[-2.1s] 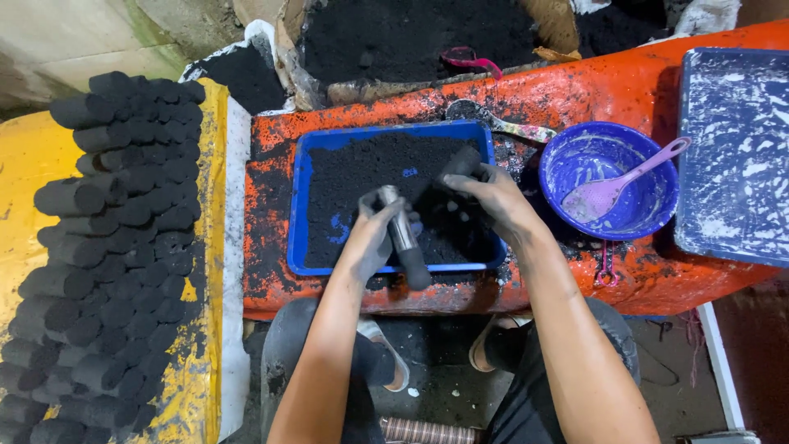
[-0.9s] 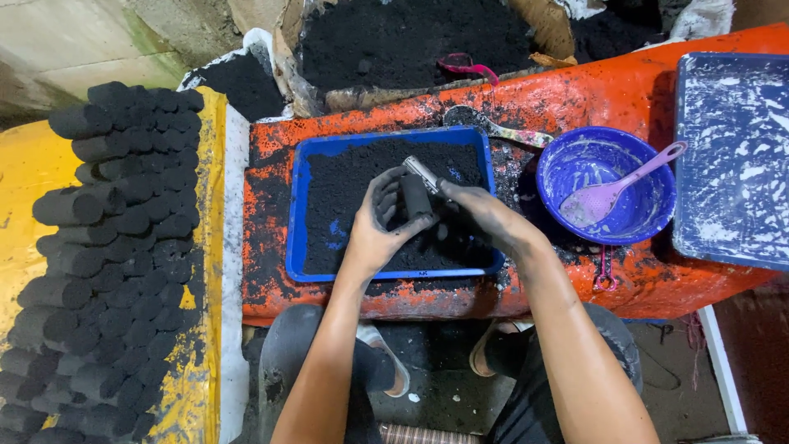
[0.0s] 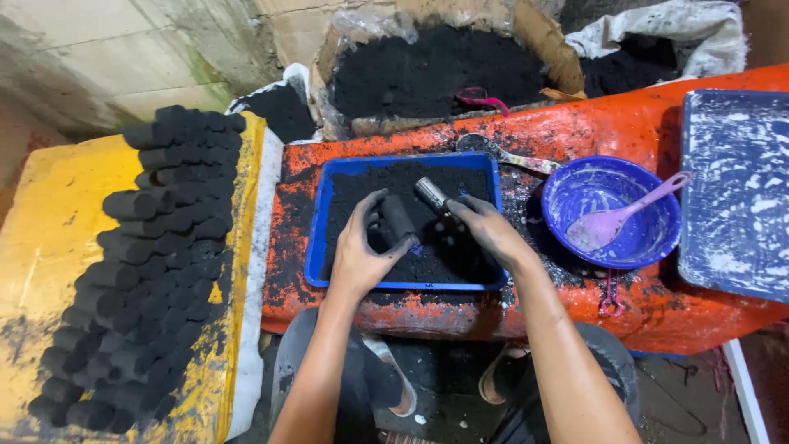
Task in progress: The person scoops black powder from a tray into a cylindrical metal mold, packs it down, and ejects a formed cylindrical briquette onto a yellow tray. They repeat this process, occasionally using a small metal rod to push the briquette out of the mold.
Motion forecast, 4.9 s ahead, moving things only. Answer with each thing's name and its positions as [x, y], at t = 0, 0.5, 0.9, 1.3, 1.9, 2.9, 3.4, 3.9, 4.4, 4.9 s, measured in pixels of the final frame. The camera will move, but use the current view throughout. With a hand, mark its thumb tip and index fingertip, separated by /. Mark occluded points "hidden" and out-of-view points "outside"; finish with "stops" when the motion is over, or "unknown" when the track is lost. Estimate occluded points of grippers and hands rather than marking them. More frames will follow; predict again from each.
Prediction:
cylindrical metal mold: [433, 195] [437, 207] [436, 207] [432, 207] [428, 207] [429, 206] [439, 202] [440, 202] [424, 203] [385, 207]
black plunger rod: hidden hidden hidden hidden hidden hidden [463, 223] [462, 229] [461, 215] [429, 216]
black cylindrical briquette: [397, 218] [274, 246] [29, 368] outside outside [14, 440] [40, 427] [40, 427] hidden hidden
left hand: [414, 241]/[381, 190] [291, 266]/[267, 224] [82, 355]/[33, 341] outside outside [49, 440]/outside [47, 433]/outside unknown
right hand: [453, 204]/[453, 208] [448, 226]/[449, 222] [443, 228]/[443, 234] [438, 234]/[440, 240] [437, 238]/[440, 249] [438, 241]/[436, 241] [448, 231]/[456, 222] [460, 243]/[472, 206] [468, 206]/[466, 200] [437, 216]/[447, 212]

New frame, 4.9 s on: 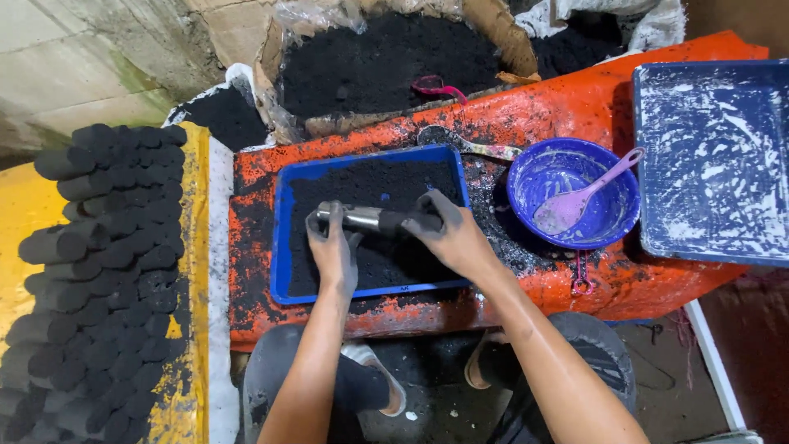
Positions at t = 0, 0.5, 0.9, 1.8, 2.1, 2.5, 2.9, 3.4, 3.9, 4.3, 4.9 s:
cylindrical metal mold: [350, 217] [352, 218] [365, 220] [335, 212] [346, 213] [338, 212] [322, 199] [359, 202] [400, 192] [406, 184] [421, 177]
black plunger rod: [397, 223] [418, 206] [436, 201] [409, 198] [427, 201] [413, 198] [460, 187] [429, 197] [427, 206] [426, 214] [424, 226]
left hand: [339, 201]/[326, 204] [334, 203]/[333, 212] [345, 201]/[354, 216] [316, 194]/[323, 206] [323, 194]/[329, 205] [316, 193]/[323, 204] [300, 195]/[305, 203] [330, 193]/[346, 203] [363, 201]/[379, 207] [368, 211]/[376, 210] [348, 207]/[358, 203]
right hand: [406, 223]/[416, 217] [430, 208]/[436, 191] [453, 184]/[458, 180] [433, 199]/[440, 181] [462, 180]/[461, 193] [450, 202]/[452, 180] [502, 163]/[494, 182] [437, 215]/[450, 184] [395, 199]/[406, 188] [411, 185]/[419, 182] [428, 170]/[432, 172]

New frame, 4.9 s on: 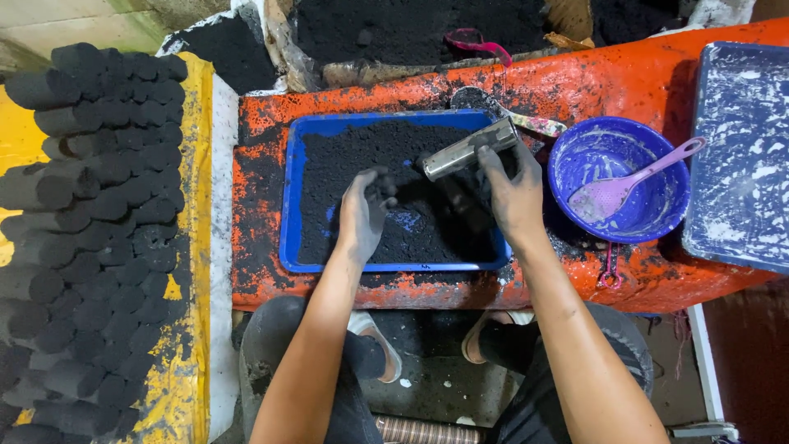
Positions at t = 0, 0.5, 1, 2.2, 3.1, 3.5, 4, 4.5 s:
cylindrical metal mold: [469, 149] [464, 154] [464, 154] [462, 156] [464, 155] [463, 158] [356, 163] [341, 160]
left hand: [374, 174]/[386, 171] [371, 167]/[375, 183] [391, 175]/[405, 198] [409, 185]/[410, 191] [398, 202]/[394, 196] [395, 195]/[391, 191] [378, 182]/[362, 156] [364, 169]/[343, 162]
right hand: [480, 143]/[480, 145] [479, 150]/[483, 147] [479, 149]/[484, 151] [482, 153]/[488, 152] [467, 154]/[477, 155] [465, 157]/[473, 155] [395, 174]/[397, 155] [382, 238]/[367, 206]

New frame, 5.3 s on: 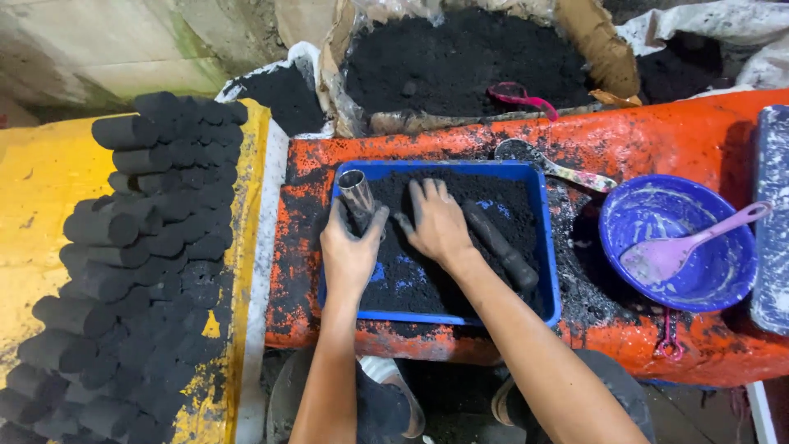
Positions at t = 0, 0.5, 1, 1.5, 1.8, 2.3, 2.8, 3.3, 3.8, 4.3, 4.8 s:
cylindrical metal mold: [359, 201] [363, 198] [350, 197] [342, 193] [341, 193] [355, 193] [357, 194] [362, 194] [361, 192] [357, 191] [366, 192]
black plunger rod: [501, 245] [501, 245] [501, 245] [501, 245] [501, 245] [501, 245] [501, 245] [501, 245] [476, 228] [427, 189] [439, 192]
left hand: [385, 207]/[365, 203] [390, 206]/[371, 202] [375, 203]/[354, 196] [370, 201]/[344, 191] [374, 202]/[348, 197] [382, 202]/[364, 204] [383, 204]/[363, 204] [388, 201]/[368, 206] [387, 203]/[366, 201] [382, 202]/[363, 202] [389, 203]/[370, 202]
right hand: [401, 222]/[415, 183] [426, 202]/[453, 187] [385, 207]/[402, 180] [375, 244]/[370, 218] [417, 261]/[409, 239] [429, 258]/[427, 228] [415, 252]/[423, 244] [439, 245]/[432, 224] [476, 256]/[474, 212] [440, 205]/[434, 178] [472, 258]/[499, 214]

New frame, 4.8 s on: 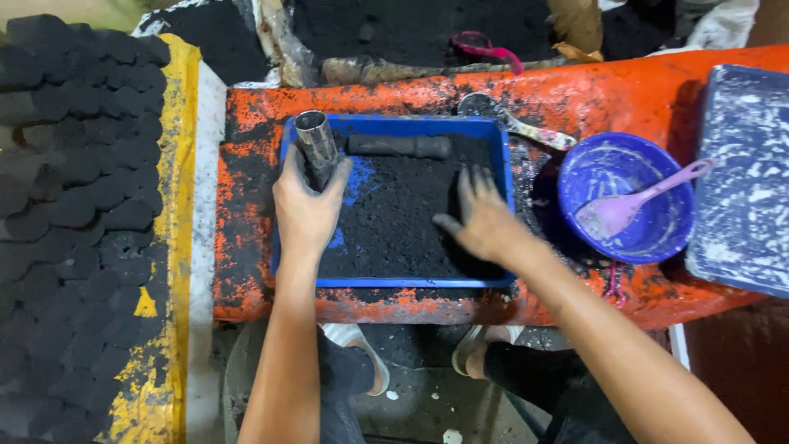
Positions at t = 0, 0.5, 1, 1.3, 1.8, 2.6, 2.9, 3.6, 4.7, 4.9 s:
cylindrical metal mold: [317, 147] [326, 157] [317, 159] [318, 159] [322, 159] [343, 158] stops
left hand: [344, 160]/[323, 160] [353, 168]/[331, 167] [345, 169]/[321, 167] [344, 170]/[323, 167] [349, 173]/[328, 169] [373, 174]/[326, 153] [372, 175]/[326, 154] [369, 174]/[334, 154] stops
right hand: [435, 219]/[462, 172] [457, 182]/[460, 156] [472, 198]/[469, 187] [466, 251]/[471, 238] [452, 266]/[465, 264] [458, 276]/[475, 280] [458, 275]/[477, 281] [455, 271]/[471, 276] [423, 209]/[425, 192] [423, 210]/[423, 191]

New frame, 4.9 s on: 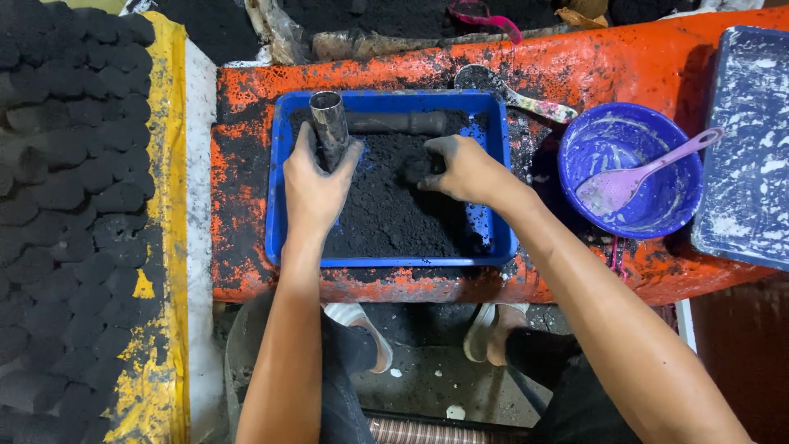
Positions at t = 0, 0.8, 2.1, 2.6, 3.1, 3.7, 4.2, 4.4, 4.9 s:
left hand: [359, 141]/[307, 122] [362, 145]/[313, 122] [360, 144]/[310, 123] [364, 144]/[311, 124] [364, 146]/[329, 126] [360, 145]/[329, 127] [363, 143]/[312, 124] [361, 146]/[319, 121] [361, 145]/[313, 123]
right hand: [419, 185]/[419, 165] [424, 181]/[416, 157] [432, 176]/[429, 162] [415, 225]/[417, 154] [419, 216]/[407, 184] [419, 181]/[425, 151] [429, 178]/[427, 165] [435, 167]/[448, 174] [438, 167]/[447, 174]

